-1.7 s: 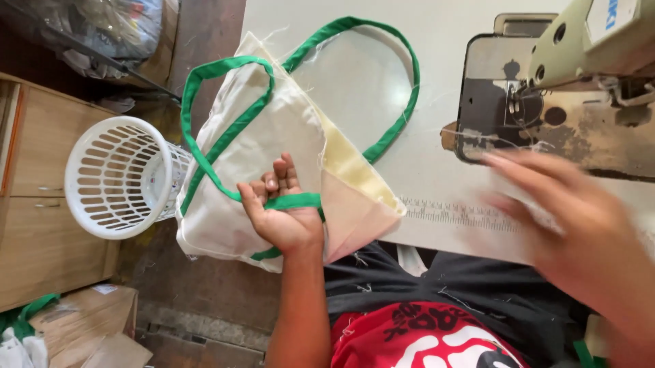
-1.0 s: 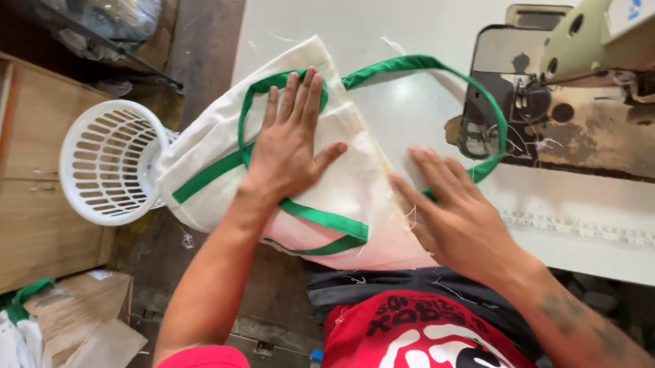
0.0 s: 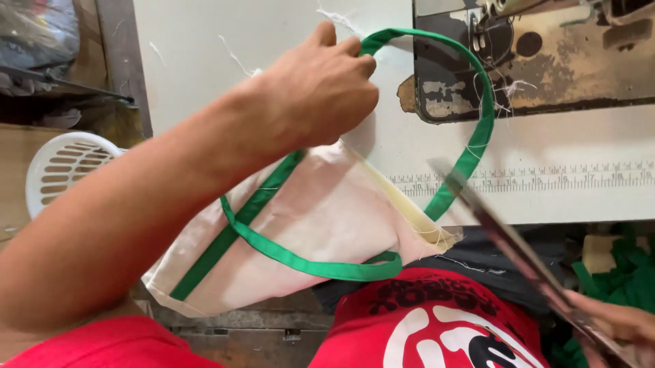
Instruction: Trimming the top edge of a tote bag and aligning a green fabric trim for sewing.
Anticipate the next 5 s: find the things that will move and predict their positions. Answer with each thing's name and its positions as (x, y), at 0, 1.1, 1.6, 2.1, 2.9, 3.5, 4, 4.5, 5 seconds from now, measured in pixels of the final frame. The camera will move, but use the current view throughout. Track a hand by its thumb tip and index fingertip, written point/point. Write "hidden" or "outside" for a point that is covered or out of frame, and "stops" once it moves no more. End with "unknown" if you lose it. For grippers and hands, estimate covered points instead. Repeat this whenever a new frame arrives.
white tote bag with green handles: (297, 210) (290, 204) (295, 208) (241, 149) (239, 142) (236, 162) (212, 192) (230, 199) (231, 186)
large metal scissors with black handles: (542, 281) (439, 233) (506, 245) outside outside stops
left hand: (345, 108)/(343, 106) (345, 103)/(334, 96) (325, 18)/outside (235, 85)/(170, 29) (348, 124)/(280, 44) (276, 196)/(275, 210) (139, 210)/(86, 210) (160, 116)/(150, 91) (228, 72)/(229, 12)
right hand: (619, 335)/(569, 296) (457, 285)/(436, 228) (533, 316)/(503, 233) outside (556, 36)/(624, 29) (377, 159)/(368, 98) (317, 215)/(299, 164) (324, 220)/(304, 165) (349, 221)/(338, 191)

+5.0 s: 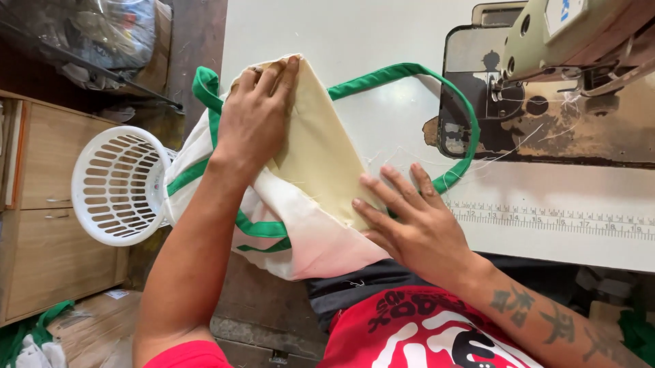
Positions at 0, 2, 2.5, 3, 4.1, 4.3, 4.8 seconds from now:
white tote bag with green handles: (278, 179) (263, 148) stops
green fabric zipper strip: hidden outside outside (629, 278) (509, 254) (505, 247) (498, 233)
right hand: (360, 232)/(355, 204) outside unknown

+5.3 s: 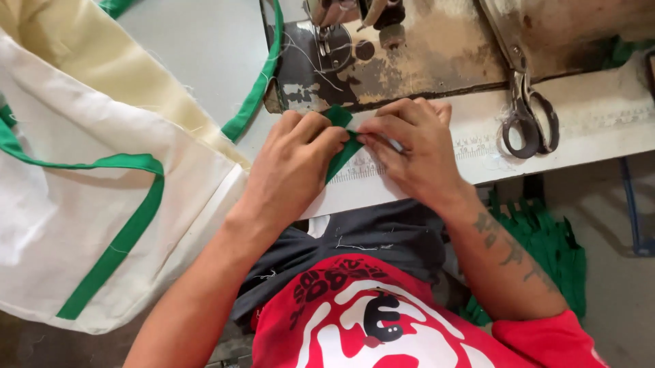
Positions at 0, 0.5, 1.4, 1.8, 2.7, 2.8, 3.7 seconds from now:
green fabric zipper strip: (338, 148) (330, 151) (318, 157) (315, 157) (336, 147) (336, 147) (333, 157)
left hand: (336, 146)/(342, 144) (328, 154)/(347, 134) (308, 92)/(312, 71) (322, 119)/(309, 74) (327, 93)/(314, 52) (327, 93)/(314, 52) (344, 119)/(312, 54)
right hand: (361, 141)/(361, 135) (373, 131)/(358, 134) (376, 89)/(327, 68) (382, 98)/(328, 69) (383, 84)/(331, 59) (378, 79)/(342, 55) (456, 43)/(446, 34)

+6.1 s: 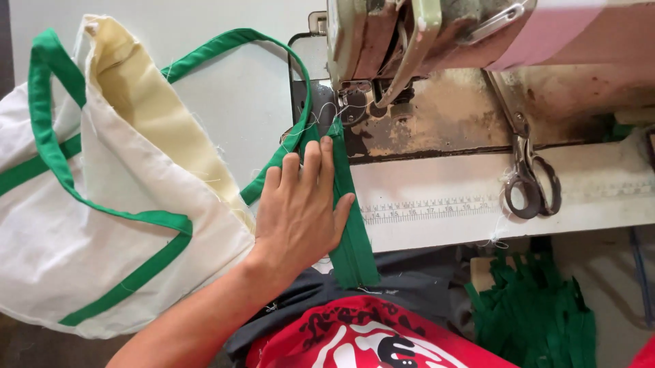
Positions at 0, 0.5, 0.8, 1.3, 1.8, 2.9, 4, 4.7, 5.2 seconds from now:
large metal scissors with black handles: (520, 138) (520, 138) (520, 138) (518, 165) (405, 305) (451, 270) (515, 128) stops
green fabric zipper strip: (346, 215) (340, 226) (332, 235) (336, 233) (329, 225) (326, 226) (348, 211) (305, 171) (285, 160)
left hand: (351, 197)/(325, 138) (351, 238)/(325, 182) (345, 255)/(313, 200) (352, 246)/(314, 207) (345, 238)/(313, 204) (321, 250)/(325, 207) (337, 238)/(352, 220) (319, 198)/(332, 174) (319, 219)/(330, 180)

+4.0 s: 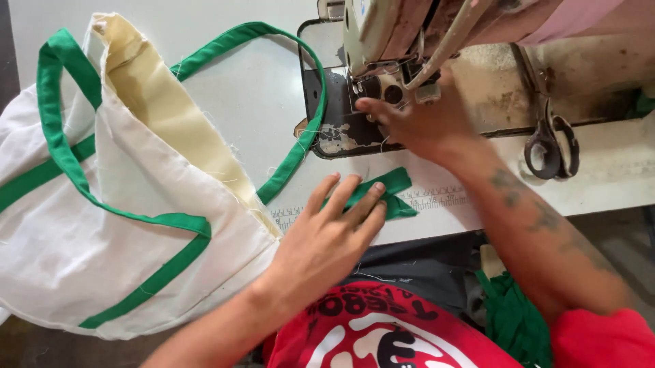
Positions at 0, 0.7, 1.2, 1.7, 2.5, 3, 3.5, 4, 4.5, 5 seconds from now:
green fabric zipper strip: (374, 196) (326, 157) (307, 147) (302, 152) (295, 156) (292, 141) (304, 79) (292, 79) (299, 48) (291, 36)
left hand: (363, 224)/(378, 205) (342, 185)/(354, 159) (345, 205)/(353, 164) (344, 216)/(350, 179) (338, 190)/(348, 182) (335, 192)/(354, 163) (316, 133)/(350, 125) (345, 148)/(355, 128) (330, 130)/(351, 117) (337, 111)/(343, 98)
right hand: (389, 121)/(384, 99) (386, 103)/(383, 87) (424, 74)/(442, 56) (370, 197)/(363, 182) (365, 169)/(373, 174) (364, 154)/(377, 159) (388, 136)/(361, 131) (368, 163)/(363, 123) (372, 162)/(368, 114) (363, 142)/(356, 108)

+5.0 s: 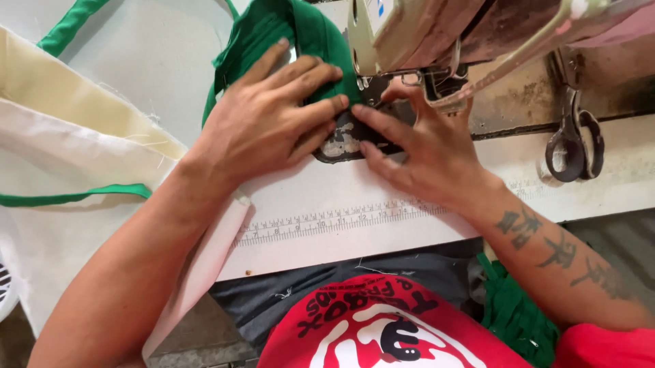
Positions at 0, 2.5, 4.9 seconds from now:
green fabric zipper strip: (281, 31) (278, 30) (227, 102)
left hand: (336, 121)/(343, 104) (359, 135)/(350, 91) (227, 90)/(214, 88)
right hand: (365, 148)/(358, 112) outside unknown

